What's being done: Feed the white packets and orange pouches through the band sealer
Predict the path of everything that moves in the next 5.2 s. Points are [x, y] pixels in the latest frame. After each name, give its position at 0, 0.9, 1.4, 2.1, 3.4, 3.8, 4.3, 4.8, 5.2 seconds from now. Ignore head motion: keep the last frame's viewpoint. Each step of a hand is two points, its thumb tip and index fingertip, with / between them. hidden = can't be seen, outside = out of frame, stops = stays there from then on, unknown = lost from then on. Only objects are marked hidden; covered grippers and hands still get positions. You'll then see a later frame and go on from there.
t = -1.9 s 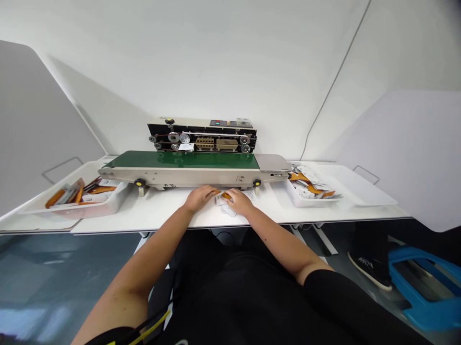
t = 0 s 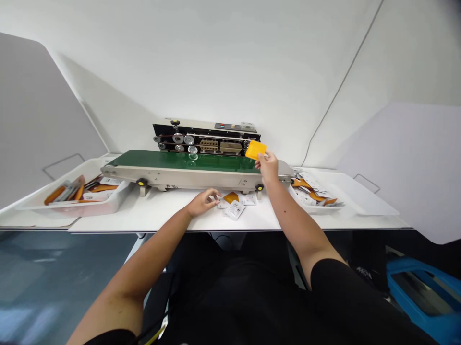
orange pouch: [255, 150] [223, 152] [223, 152] [223, 152] [223, 152] [223, 152] hidden hidden hidden
white packet: hidden [224, 209] [222, 207] [219, 194] [216, 197] [217, 194] [222, 198] [221, 189] [257, 147]
left hand: [220, 202]/[221, 197] [223, 219]/[229, 203] [223, 218]/[229, 203] [218, 197]/[222, 194] [215, 193]/[211, 188] [214, 192]/[208, 189] [219, 199]/[214, 198] [219, 200]/[219, 195] [218, 199]/[218, 195]
right hand: [258, 156]/[259, 153] [238, 174]/[233, 168] [225, 205]/[220, 193] [224, 202]/[222, 194] [229, 200]/[224, 195] [229, 199]/[227, 191] [226, 198]/[226, 196] [227, 194]/[225, 193] [258, 154]/[256, 148]

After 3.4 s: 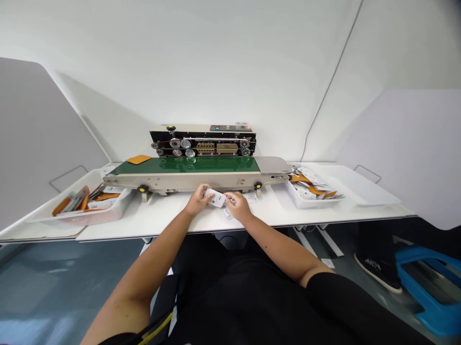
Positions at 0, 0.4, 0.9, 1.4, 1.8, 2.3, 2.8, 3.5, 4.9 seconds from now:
white packet: [215, 197] [216, 195] [222, 198] [220, 189] [252, 146] [255, 148] [238, 151] [214, 152] [214, 152]
left hand: [214, 194]/[210, 189] [213, 193]/[207, 191] [218, 199]/[214, 199] [218, 200]/[218, 195] [218, 199]/[218, 196] [218, 200]/[218, 197] [219, 201]/[219, 198] [220, 205]/[223, 196] [218, 199]/[216, 194]
right hand: [228, 200]/[223, 195] [228, 199]/[226, 191] [226, 199]/[226, 196] [225, 194]/[224, 193] [253, 152]/[251, 147] [255, 154]/[253, 148] [242, 153]/[242, 151] [221, 204]/[219, 193] [227, 197]/[223, 195]

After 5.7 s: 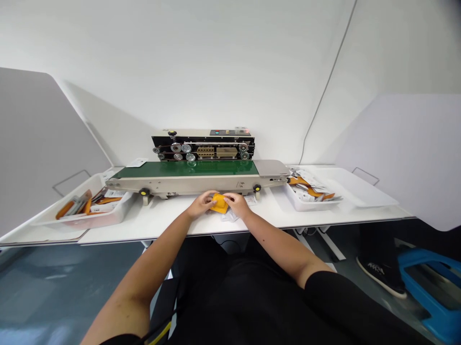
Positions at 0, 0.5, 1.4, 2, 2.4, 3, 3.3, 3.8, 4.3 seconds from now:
orange pouch: [220, 203] [219, 202] [232, 174] [251, 154] [237, 155] [210, 156] stops
white packet: [232, 212] [232, 212] [232, 212] [232, 212] [232, 212] [224, 209] [223, 207] [224, 203] [222, 198]
left hand: [217, 201]/[218, 193] [217, 200]/[215, 194] [217, 203]/[216, 201] [218, 204]/[216, 203] [218, 204]/[216, 204] [219, 204]/[218, 204] [220, 206]/[220, 202] [220, 207]/[221, 203] [218, 199]/[218, 200]
right hand: [225, 199]/[222, 196] [227, 197]/[226, 196] [236, 177]/[235, 179] [252, 157]/[252, 155] [238, 154]/[242, 154] [222, 212]/[223, 202] [219, 213]/[220, 201] [222, 206]/[220, 202] [228, 200]/[225, 197]

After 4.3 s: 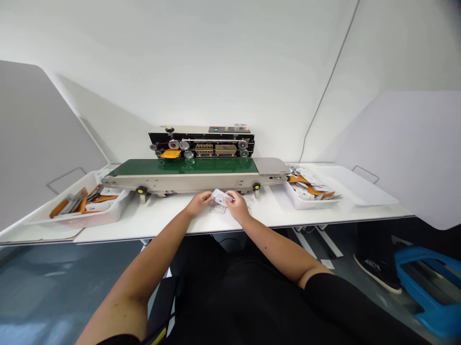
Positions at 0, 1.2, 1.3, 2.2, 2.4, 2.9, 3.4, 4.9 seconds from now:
white packet: [220, 197] [219, 194] [221, 196] [251, 153] [241, 153] [212, 155] stops
right hand: [227, 199]/[224, 196] [225, 200]/[224, 196] [225, 200]/[224, 200] [258, 155]/[258, 153] [250, 154]/[252, 152] [238, 159]/[238, 159] [222, 216]/[218, 208] [227, 204]/[227, 201]

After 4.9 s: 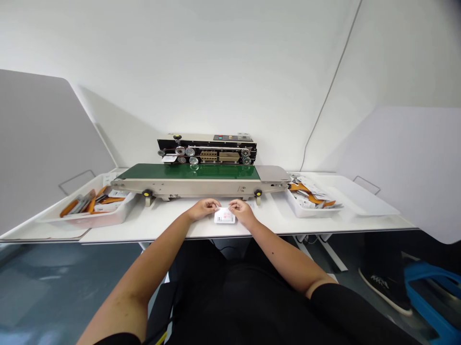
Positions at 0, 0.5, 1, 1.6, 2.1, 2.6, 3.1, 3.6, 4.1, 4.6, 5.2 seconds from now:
white packet: [225, 216] [222, 216] [248, 163] [244, 159] [219, 158] [219, 158] [219, 158] [219, 158] [219, 158] [219, 158] hidden
white packet: [246, 207] [246, 207] [246, 207] [246, 207] [241, 211] [225, 209] [221, 217] [224, 207] [253, 158] [236, 160] [212, 161]
right hand: [229, 209]/[229, 207] [227, 211]/[226, 209] [253, 169]/[253, 167] [251, 162]/[251, 160] [234, 219]/[233, 208] [228, 206]/[224, 208] [222, 212]/[220, 208] [227, 205]/[228, 204] [255, 163]/[253, 159] [241, 158]/[242, 159] [305, 176]/[310, 172]

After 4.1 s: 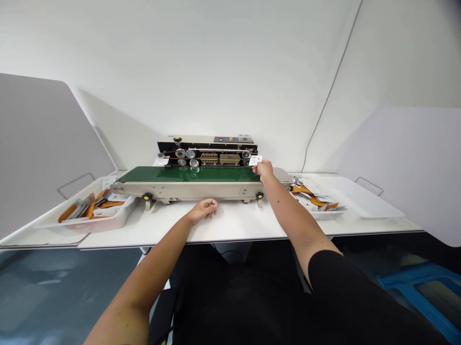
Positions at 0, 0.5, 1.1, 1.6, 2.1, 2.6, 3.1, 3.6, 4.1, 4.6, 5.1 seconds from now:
white packet: [255, 161] [238, 163] [215, 165] [215, 165] [215, 165] [215, 165] [215, 165] [215, 165] hidden hidden hidden
right hand: [256, 165]/[255, 161] [242, 160]/[244, 160] [307, 178]/[313, 173] [294, 195]/[297, 189] [298, 189]/[297, 185] unknown

